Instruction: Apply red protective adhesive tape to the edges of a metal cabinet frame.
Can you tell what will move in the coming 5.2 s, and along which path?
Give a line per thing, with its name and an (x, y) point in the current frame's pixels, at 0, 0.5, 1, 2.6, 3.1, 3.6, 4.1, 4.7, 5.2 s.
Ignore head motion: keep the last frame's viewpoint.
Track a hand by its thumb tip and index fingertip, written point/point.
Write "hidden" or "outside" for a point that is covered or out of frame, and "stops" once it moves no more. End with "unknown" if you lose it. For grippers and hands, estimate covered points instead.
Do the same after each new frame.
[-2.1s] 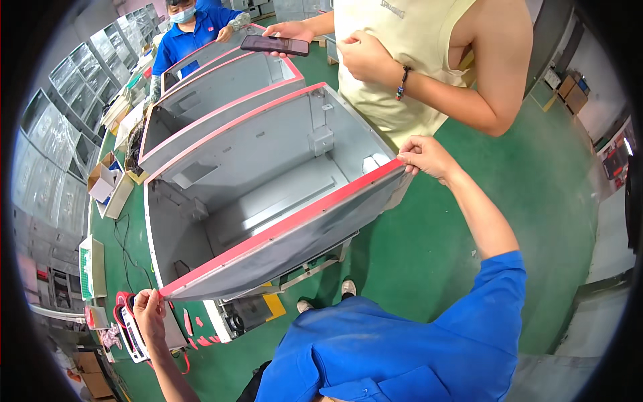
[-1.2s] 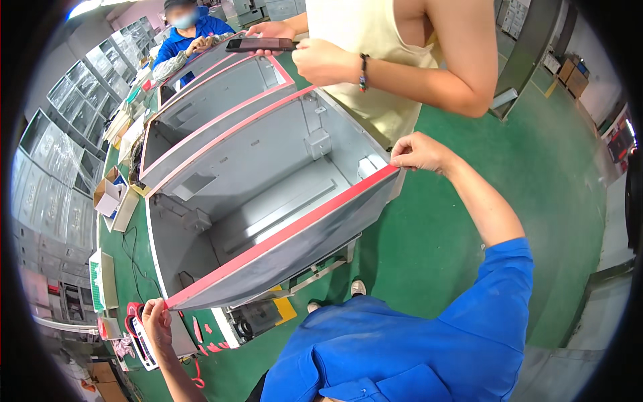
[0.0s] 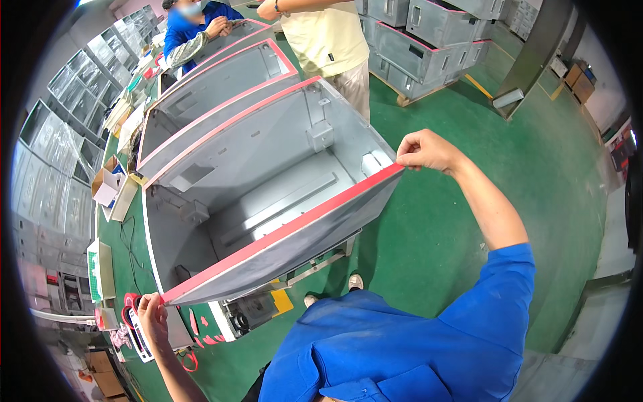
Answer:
long red tape strip: (287, 228) (286, 231) (284, 237) (241, 258) (237, 260) (234, 261) (231, 261) (241, 259) (241, 269)
left hand: (153, 294)/(151, 299) (154, 296)/(152, 301) (156, 299)/(154, 302) (167, 297)/(164, 300) (170, 294)/(168, 298) (170, 292)/(168, 294) (172, 292)/(169, 296) (172, 294)/(163, 285) (169, 299)/(164, 291)
right hand: (399, 162)/(402, 161) (400, 161)/(402, 158) (408, 155)/(405, 155) (383, 187)/(383, 171) (311, 237)/(294, 222) (311, 236)/(294, 221) (311, 236)/(293, 220) (312, 238)/(296, 223) (219, 297)/(206, 285)

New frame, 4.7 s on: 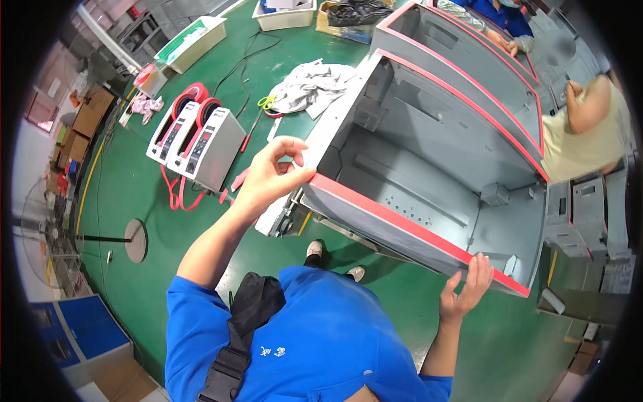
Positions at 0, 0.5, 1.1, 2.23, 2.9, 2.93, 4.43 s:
gray metal cabinet frame: (427, 176) (427, 176) (426, 190) (410, 199) (424, 207) (424, 207) (427, 212)
long red tape strip: (422, 233) (410, 235) (433, 246) (439, 293) stops
left hand: (310, 171)/(306, 147) (292, 165)/(297, 153) (296, 186)/(310, 171) (336, 268)/(345, 259) (323, 243)/(353, 215) (324, 245)/(348, 216) (311, 314)/(342, 313)
right hand: (463, 274)/(475, 259) (360, 232)/(367, 212) (434, 262)/(454, 247) (531, 276)/(530, 275) (330, 278)/(343, 275) (335, 277)/(341, 272) (498, 255)/(519, 266)

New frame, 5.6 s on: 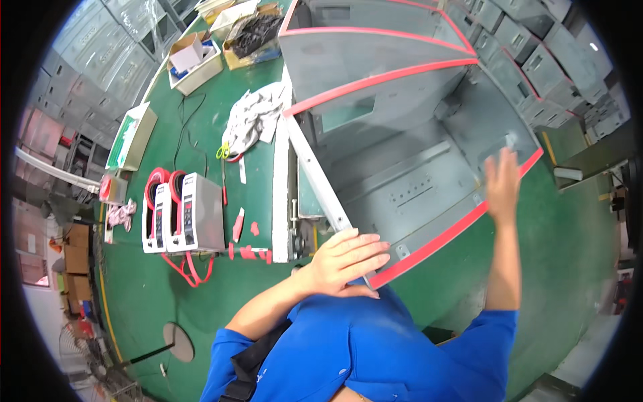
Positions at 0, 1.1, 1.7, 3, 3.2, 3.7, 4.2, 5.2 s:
short red tape strip: hidden (210, 267) (291, 319) (337, 171) (337, 175) (331, 177) (326, 180) (327, 184)
left hand: (375, 294)/(383, 254) (204, 276)/(209, 283) (292, 323)/(294, 314) (275, 98)/(276, 99) (279, 96)/(279, 98) (276, 92)/(276, 96) (280, 91)/(281, 93) (284, 92)/(287, 93)
right hand: (485, 163)/(504, 149) (354, 251)/(363, 234) (307, 327)/(307, 323) (410, 256)/(415, 257) (402, 262)/(407, 265) (394, 267)/(397, 269) (380, 269)/(383, 272) (378, 274)/(379, 276)

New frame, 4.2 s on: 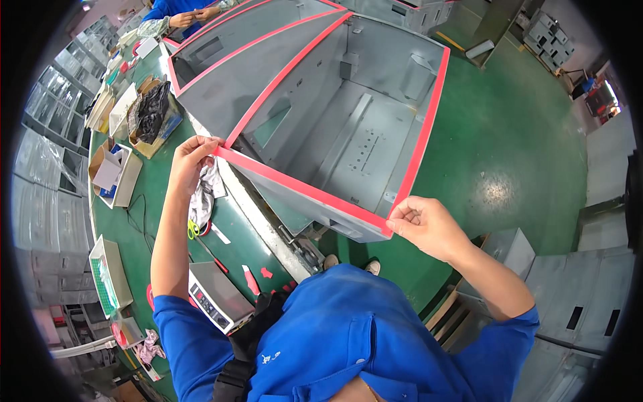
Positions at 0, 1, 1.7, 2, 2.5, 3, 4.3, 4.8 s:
left hand: (213, 143)/(214, 144) (216, 141)/(218, 141) (217, 140)/(219, 141) (219, 140)/(219, 141) (218, 142)/(219, 142) (220, 144)/(220, 143) (233, 145)/(232, 145) (233, 145)/(231, 145)
right hand: (390, 223)/(394, 223) (391, 228)/(393, 229) (391, 228)/(394, 228) (392, 228)/(396, 228) (395, 228)/(400, 225) (397, 243)/(392, 229) (403, 241)/(394, 227) (404, 241)/(394, 227)

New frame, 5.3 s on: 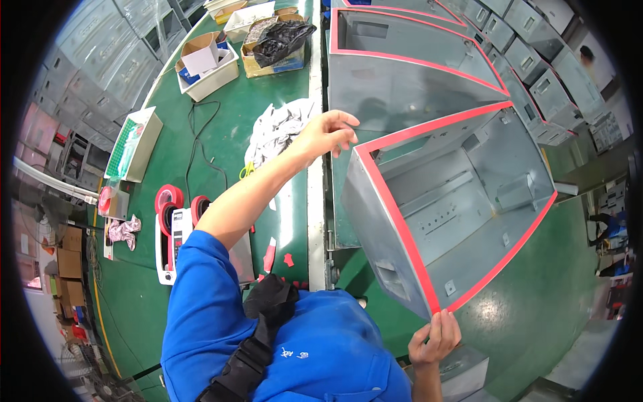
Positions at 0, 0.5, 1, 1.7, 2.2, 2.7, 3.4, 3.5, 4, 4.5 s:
short red tape strip: (401, 226) (401, 235) (398, 245) (391, 233) (398, 238) (401, 237) (365, 231) (375, 235) (389, 239) (387, 235)
left hand: (354, 133)/(358, 126) (358, 138)/(359, 140) (316, 172)/(318, 163) (361, 242)/(359, 223) (381, 252)/(401, 230) (378, 241)/(392, 216) (343, 199)/(358, 170) (359, 237)/(377, 209) (410, 323)/(420, 311) (411, 312)/(422, 309)
right hand: (435, 326)/(439, 314) (435, 323)/(432, 316) (430, 214)/(409, 200) (375, 166)/(350, 176) (381, 166)/(356, 176) (409, 174)/(384, 175) (475, 245)/(448, 229) (472, 249)/(446, 233) (361, 267)/(349, 221) (313, 181)/(323, 134)

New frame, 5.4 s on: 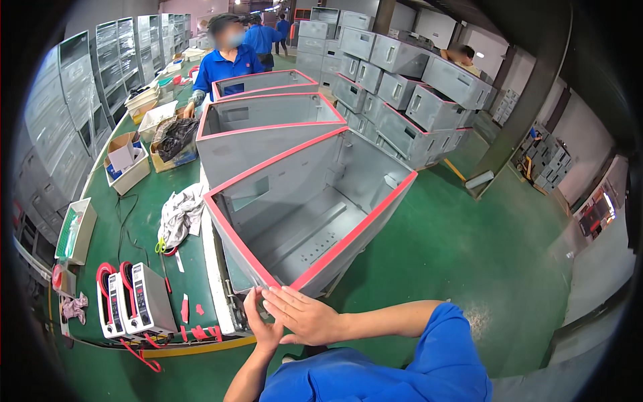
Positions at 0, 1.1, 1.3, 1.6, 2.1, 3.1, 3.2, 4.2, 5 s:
gray metal cabinet frame: (306, 214) (306, 214) (306, 214) (306, 214) (301, 213) (282, 209) (282, 210) (291, 211) (350, 195)
short red tape strip: (239, 244) (237, 250) (235, 248) (236, 243) (205, 202) stops
short red tape strip: hidden hidden hidden hidden hidden (151, 339) (151, 339) (229, 354) (420, 270)
left hand: (281, 306)/(252, 289) (286, 307)/(288, 300) (286, 308)/(258, 299) (281, 308)/(252, 290) (289, 304)/(257, 280) (177, 348)/(170, 345) (172, 348)/(164, 346) (230, 347)/(232, 349) (400, 293)/(397, 289)
right hand: (284, 345)/(268, 301) (193, 239)/(197, 204) (220, 282)/(217, 245) (290, 339)/(267, 306) (284, 299)/(269, 283) (268, 219)/(265, 203) (268, 219)/(265, 204) (254, 235)/(253, 213) (430, 256)/(428, 250)

